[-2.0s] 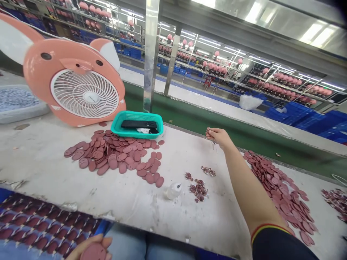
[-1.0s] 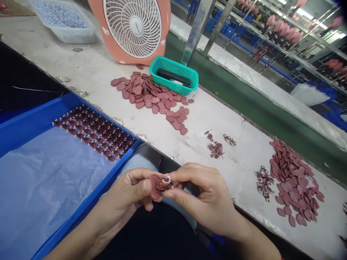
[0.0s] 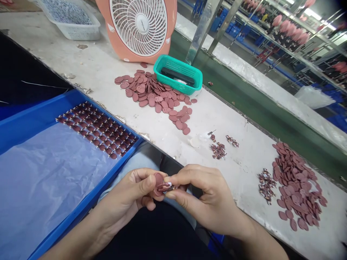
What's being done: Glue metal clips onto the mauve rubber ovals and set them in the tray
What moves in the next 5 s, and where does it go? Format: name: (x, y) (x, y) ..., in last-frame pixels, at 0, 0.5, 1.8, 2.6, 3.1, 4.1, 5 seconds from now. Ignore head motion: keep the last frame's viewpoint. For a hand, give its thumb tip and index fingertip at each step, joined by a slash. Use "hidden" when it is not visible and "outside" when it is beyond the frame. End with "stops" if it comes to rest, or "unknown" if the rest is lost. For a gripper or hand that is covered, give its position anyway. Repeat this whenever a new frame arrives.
mauve rubber oval: (158, 183) (157, 186) (160, 188) (151, 177) (136, 171) (120, 156) (112, 159)
small metal clip: (166, 187) (164, 192) (169, 207) (156, 183) (136, 168) (115, 159) (113, 160)
left hand: (158, 177)/(163, 186) (160, 181)/(163, 184) (166, 191)/(169, 187) (153, 171)/(159, 174) (130, 161)/(139, 168) (117, 157)/(116, 163) (117, 160)/(115, 160)
right hand: (167, 195)/(164, 187) (167, 196)/(162, 192) (173, 199)/(167, 199) (161, 185)/(154, 180) (140, 178)/(137, 164) (124, 171)/(120, 165) (152, 169)/(148, 165)

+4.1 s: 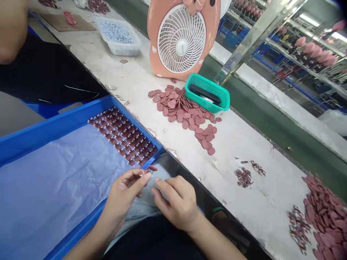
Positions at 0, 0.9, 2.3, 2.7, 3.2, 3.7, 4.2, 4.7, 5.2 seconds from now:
mauve rubber oval: (150, 169) (131, 164) hidden hidden hidden hidden hidden hidden hidden
small metal clip: (145, 172) (132, 166) hidden hidden hidden hidden hidden hidden hidden
mauve rubber oval: hidden hidden hidden hidden hidden hidden hidden (202, 153) (188, 161)
small metal clip: hidden hidden hidden hidden hidden hidden hidden (257, 114) (253, 136)
pile of mauve rubber ovals: (184, 113) (184, 113) (180, 109) (183, 111) (175, 111) (176, 112) (181, 113) stops
pile of small metal clips: (245, 176) (245, 176) (245, 176) (245, 176) (245, 176) (245, 176) (236, 176) (243, 176) (243, 176)
left hand: (149, 171)/(144, 175) (136, 166)/(133, 165) (201, 134)/(200, 125) (205, 141)/(206, 134) (215, 134)/(219, 126) (211, 134)/(213, 128) (188, 144)/(196, 137) (179, 162)/(192, 153) (176, 160)/(188, 165)
right hand: (158, 189)/(156, 182) (179, 188)/(176, 183) (226, 181)/(228, 175) (228, 181)/(230, 175) (230, 179)/(229, 173) (253, 167)/(256, 159) (236, 173)/(231, 164) (251, 116)/(255, 113) (250, 133)/(252, 132)

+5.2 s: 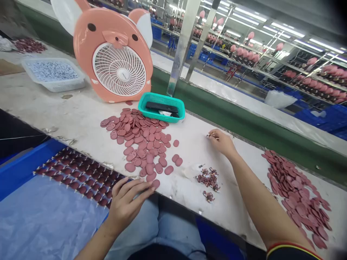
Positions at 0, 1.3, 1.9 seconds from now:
clear plastic glue bottle: (190, 172) (193, 171) (200, 221)
mauve rubber oval: (155, 184) (112, 219) (137, 225)
small metal clip: (211, 136) (211, 154) (211, 154)
left hand: (143, 188)/(154, 190) (111, 219)/(115, 209) (133, 223)/(138, 208)
right hand: (209, 134)/(211, 132) (187, 176)/(196, 170) (192, 237)/(194, 208)

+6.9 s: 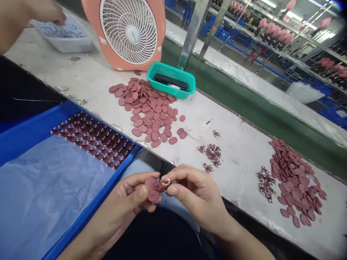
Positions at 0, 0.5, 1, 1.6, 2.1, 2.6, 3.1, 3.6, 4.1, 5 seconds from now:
mauve rubber oval: (152, 188) (154, 188) (155, 187) (154, 188) (153, 194) (151, 189) (151, 187) (147, 180) (149, 170) (43, 140)
small metal clip: (163, 184) (161, 188) (159, 185) (155, 190) (152, 200) (148, 195) (147, 191) (147, 178) (147, 173) (40, 140)
left hand: (149, 184)/(157, 178) (154, 183)/(160, 178) (156, 181)/(163, 180) (154, 183)/(160, 180) (154, 190)/(159, 186) (151, 186)/(157, 182) (153, 184)/(159, 180) (145, 177)/(151, 177) (143, 168)/(152, 166) (47, 139)/(43, 141)
right hand: (166, 188)/(162, 183) (164, 191)/(158, 187) (163, 189)/(158, 187) (161, 193)/(156, 190) (161, 205)/(156, 201) (157, 199)/(149, 196) (155, 193)/(149, 191) (157, 184)/(153, 172) (150, 177)/(145, 170) (147, 167)/(140, 164)

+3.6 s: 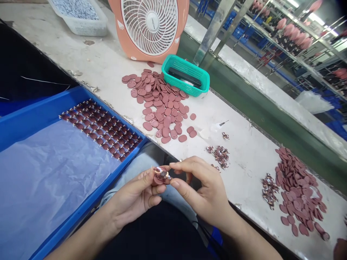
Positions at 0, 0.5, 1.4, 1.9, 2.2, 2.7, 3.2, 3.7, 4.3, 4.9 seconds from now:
clear plastic glue bottle: (211, 131) (211, 131) (211, 131) (211, 131) (211, 131) (211, 131) (207, 131) (185, 161) (186, 170) (198, 183)
mauve rubber oval: (160, 176) (161, 165) (52, 124) (54, 121) (54, 121) (59, 120) stops
small metal clip: (163, 173) (162, 169) (50, 124) (52, 120) (53, 120) (58, 118) stops
mauve rubber oval: hidden hidden hidden hidden hidden (145, 126) (146, 137) (165, 174) (155, 169) (158, 171)
left hand: (159, 172)/(163, 172) (157, 163)/(164, 162) (56, 123)/(52, 125) (56, 120)/(49, 121) (59, 120)/(51, 120) (58, 110)/(48, 110) (143, 142)/(149, 139) (164, 167)/(163, 169) (155, 171)/(152, 161) (152, 171)/(159, 160)
right hand: (173, 180)/(170, 168) (166, 173)/(161, 166) (160, 162)/(154, 159) (165, 151)/(161, 150) (166, 151)/(162, 149) (193, 150)/(192, 143) (204, 133)/(208, 133) (167, 169)/(176, 161) (185, 174)/(186, 160) unknown

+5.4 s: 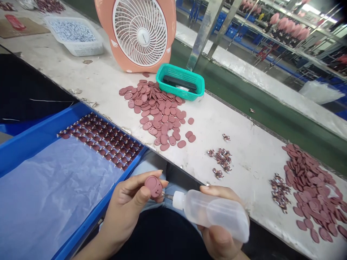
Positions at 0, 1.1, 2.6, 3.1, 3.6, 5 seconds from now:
clear plastic glue bottle: (213, 212) (212, 208) (217, 138) (216, 128) stops
mauve rubber oval: (153, 186) (154, 186) hidden hidden (164, 175) (175, 195)
small metal clip: (226, 137) (226, 137) (226, 137) (229, 134) (228, 142) (178, 192)
right hand: (220, 232)/(208, 191) (209, 229)/(203, 188) (207, 145)/(210, 135) (223, 135)/(228, 129) (231, 143)/(222, 143) (183, 199)/(177, 194)

